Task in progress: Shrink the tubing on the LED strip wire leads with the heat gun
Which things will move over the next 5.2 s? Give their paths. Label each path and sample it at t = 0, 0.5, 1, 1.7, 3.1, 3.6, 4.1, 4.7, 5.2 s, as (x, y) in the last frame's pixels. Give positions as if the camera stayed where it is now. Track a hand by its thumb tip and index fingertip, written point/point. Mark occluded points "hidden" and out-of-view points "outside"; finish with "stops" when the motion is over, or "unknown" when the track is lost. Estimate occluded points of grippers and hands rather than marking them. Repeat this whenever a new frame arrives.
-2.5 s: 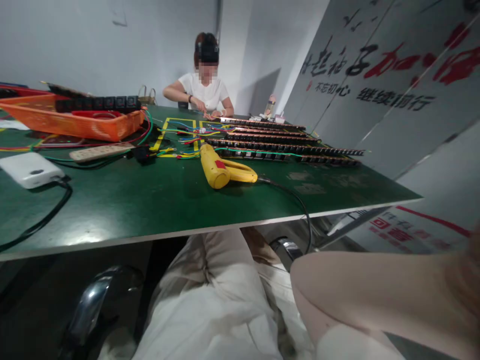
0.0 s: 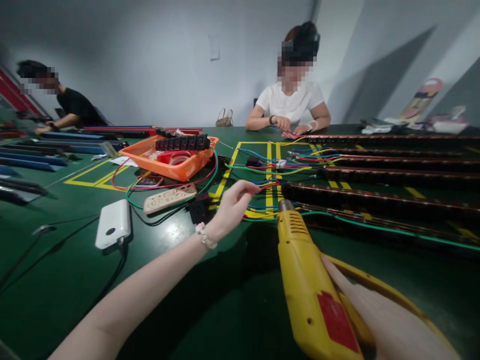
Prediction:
yellow heat gun: (319, 295) (313, 314) (305, 343) stops
long black strip with colored wire leads: (371, 199) (371, 199) (450, 190) outside outside (449, 269) (432, 263) (409, 242) (367, 235)
left hand: (250, 190)/(258, 188) (308, 196)/(304, 187) (327, 187)/(319, 175) (436, 234)/(440, 204) (322, 237)/(318, 222) (294, 224)/(295, 211) (290, 225)/(292, 212) (274, 207)/(273, 210) (252, 210)/(250, 211)

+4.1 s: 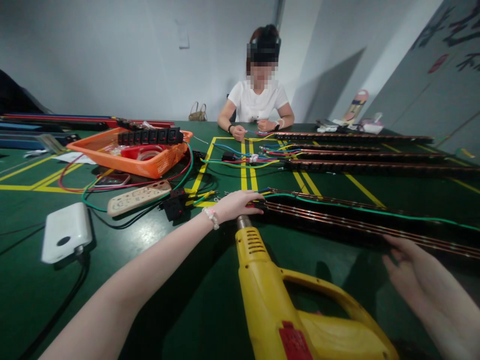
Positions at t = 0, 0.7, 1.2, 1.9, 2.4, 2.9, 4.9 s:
yellow heat gun: (277, 310) (277, 310) (277, 310) (281, 311) (286, 300) (291, 299) hidden
long black strip with colored wire leads: (360, 229) (347, 215) (320, 214) stops
left hand: (264, 213)/(265, 201) (249, 198)/(248, 201) (229, 202)/(228, 203) (227, 218)/(235, 214) (229, 221)/(226, 219) (229, 218)/(223, 220) (224, 215)/(228, 212)
right hand: (384, 238)/(382, 231) (357, 227)/(361, 214) (303, 303)/(290, 266) (277, 256)/(276, 231) (287, 266)/(276, 243) (295, 257)/(283, 263) unknown

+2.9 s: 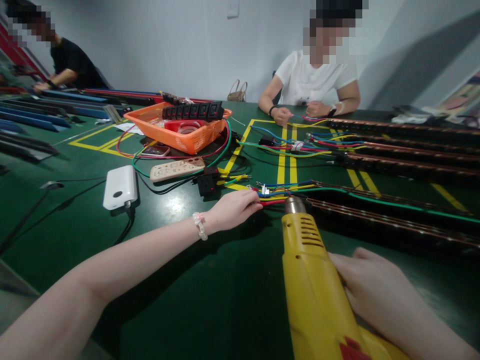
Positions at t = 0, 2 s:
left hand: (261, 206)/(253, 207) (255, 202)/(260, 199)

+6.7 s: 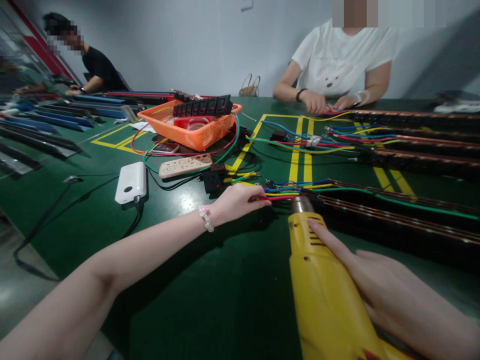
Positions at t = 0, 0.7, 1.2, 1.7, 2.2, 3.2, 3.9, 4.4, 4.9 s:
yellow heat gun: (331, 305) (308, 296) (305, 293) (297, 295) (285, 296) (333, 304) (331, 303) (335, 306) (322, 305)
left hand: (270, 205)/(261, 203) (265, 200)/(258, 201) (265, 192)/(262, 202) (267, 191)/(258, 199) (266, 189)/(255, 197) (267, 211)/(267, 201) (264, 211)/(268, 205) (273, 215)/(267, 203) (275, 212)/(266, 201)
right hand: (351, 270)/(315, 223) (316, 262)/(287, 217) (318, 261)/(286, 217) (322, 261)/(278, 215) (309, 259)/(270, 221) (348, 269)/(316, 223) stops

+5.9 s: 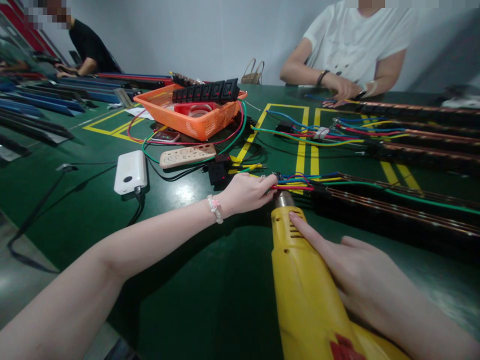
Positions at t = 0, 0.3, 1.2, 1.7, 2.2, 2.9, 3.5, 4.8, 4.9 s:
yellow heat gun: (311, 298) (312, 297) (315, 298) (346, 303) (343, 302) (318, 300) (295, 301) (327, 305) (326, 304)
left hand: (276, 191)/(271, 184) (275, 190)/(271, 184) (274, 193)/(271, 190) (279, 193)/(267, 192) (280, 200)/(272, 189) (279, 189)/(265, 194) (266, 197)/(265, 193) (276, 199)/(269, 193) (276, 197)/(269, 194)
right hand: (333, 258)/(294, 218) (339, 258)/(296, 217) (342, 258)/(302, 219) (365, 263)/(336, 222) (359, 261)/(329, 220) (344, 257)/(305, 216) (316, 255)/(284, 216) (354, 269)/(315, 223) (352, 267)/(315, 222)

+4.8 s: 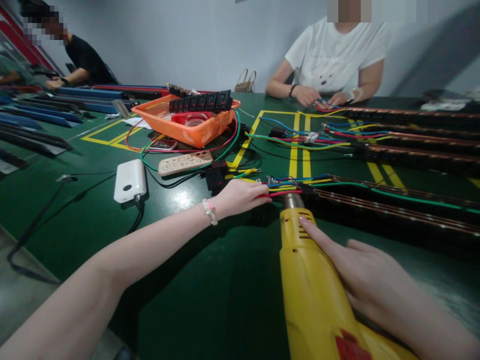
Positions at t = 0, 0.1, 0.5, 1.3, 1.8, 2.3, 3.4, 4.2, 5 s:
yellow heat gun: (319, 298) (318, 297) (300, 300) (311, 295) (316, 298) (308, 294) (299, 276) (305, 280) (289, 292)
left hand: (270, 202)/(264, 196) (270, 200)/(264, 198) (268, 192)/(257, 199) (261, 195)/(254, 198) (267, 199)/(257, 196) (263, 193)/(253, 198) (262, 195)/(250, 200) (263, 199)/(259, 196) (256, 196)/(256, 200)
right hand: (343, 264)/(305, 222) (341, 262)/(305, 222) (323, 256)/(288, 218) (328, 255)/(294, 216) (334, 255)/(300, 216) (332, 259)/(296, 216) (323, 254)/(310, 212) (332, 254)/(306, 217) (303, 256)/(283, 218)

